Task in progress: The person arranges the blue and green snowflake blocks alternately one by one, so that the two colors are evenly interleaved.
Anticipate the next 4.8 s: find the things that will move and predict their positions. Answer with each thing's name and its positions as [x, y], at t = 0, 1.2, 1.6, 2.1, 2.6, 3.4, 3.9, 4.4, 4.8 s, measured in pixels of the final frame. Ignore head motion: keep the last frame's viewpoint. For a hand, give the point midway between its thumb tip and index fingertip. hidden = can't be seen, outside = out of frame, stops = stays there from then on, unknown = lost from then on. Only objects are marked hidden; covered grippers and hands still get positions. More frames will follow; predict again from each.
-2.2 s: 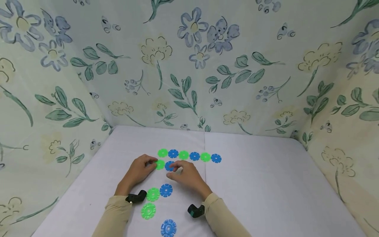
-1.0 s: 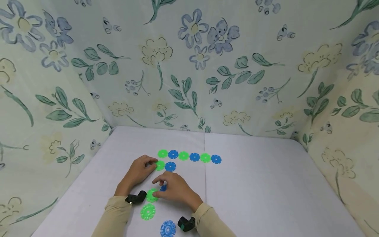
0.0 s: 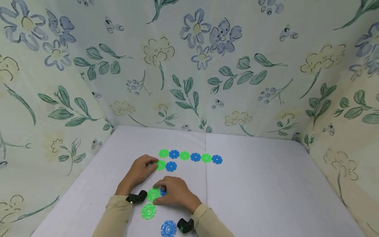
green snowflake block: [154, 195] [154, 196] [154, 196] [155, 194] [164, 178] [181, 163] [183, 165] [183, 167] [183, 168]
right hand: [155, 197] [156, 197] [156, 197] [157, 190] [167, 173] [186, 159] [189, 161] [189, 164] [189, 165]

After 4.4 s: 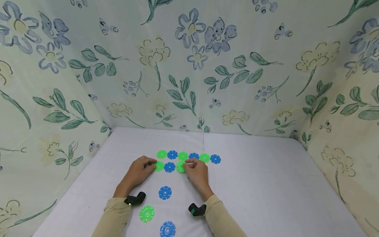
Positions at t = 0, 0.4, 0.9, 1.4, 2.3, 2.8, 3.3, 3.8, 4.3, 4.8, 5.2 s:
right hand: [187, 164] [187, 165] [187, 165] [187, 165] [187, 166] [185, 165] [179, 166] [176, 169] [173, 177] [171, 186] [169, 191]

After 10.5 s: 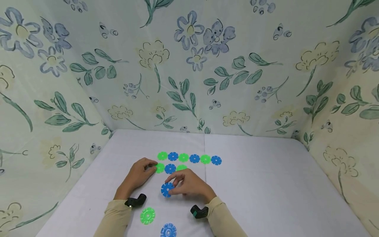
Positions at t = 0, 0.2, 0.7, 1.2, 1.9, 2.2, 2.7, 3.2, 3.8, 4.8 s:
blue snowflake block: [168, 190] [170, 186] [178, 171] [190, 162] [193, 166] [193, 166] [193, 169] stops
right hand: [170, 189] [172, 184] [182, 171] [194, 161] [197, 163] [196, 164] [195, 167] stops

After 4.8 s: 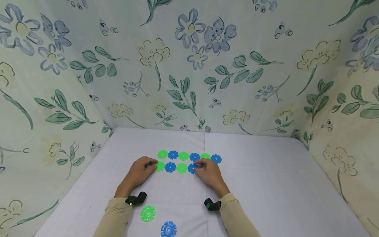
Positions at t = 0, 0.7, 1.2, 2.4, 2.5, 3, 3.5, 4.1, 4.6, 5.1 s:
right hand: [197, 168] [191, 168] [173, 173] [147, 211] [146, 212] [148, 213] [149, 216] stops

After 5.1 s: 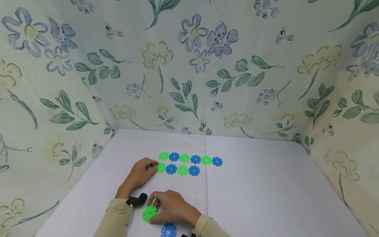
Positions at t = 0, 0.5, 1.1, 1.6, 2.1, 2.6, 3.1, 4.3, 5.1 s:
green snowflake block: [150, 214] [151, 213] [152, 206] [166, 182] [186, 164] [204, 158] [206, 162] [207, 170] [206, 171]
right hand: [151, 217] [152, 215] [153, 206] [169, 182] [188, 165] [207, 158] [210, 162] [209, 170] [209, 172]

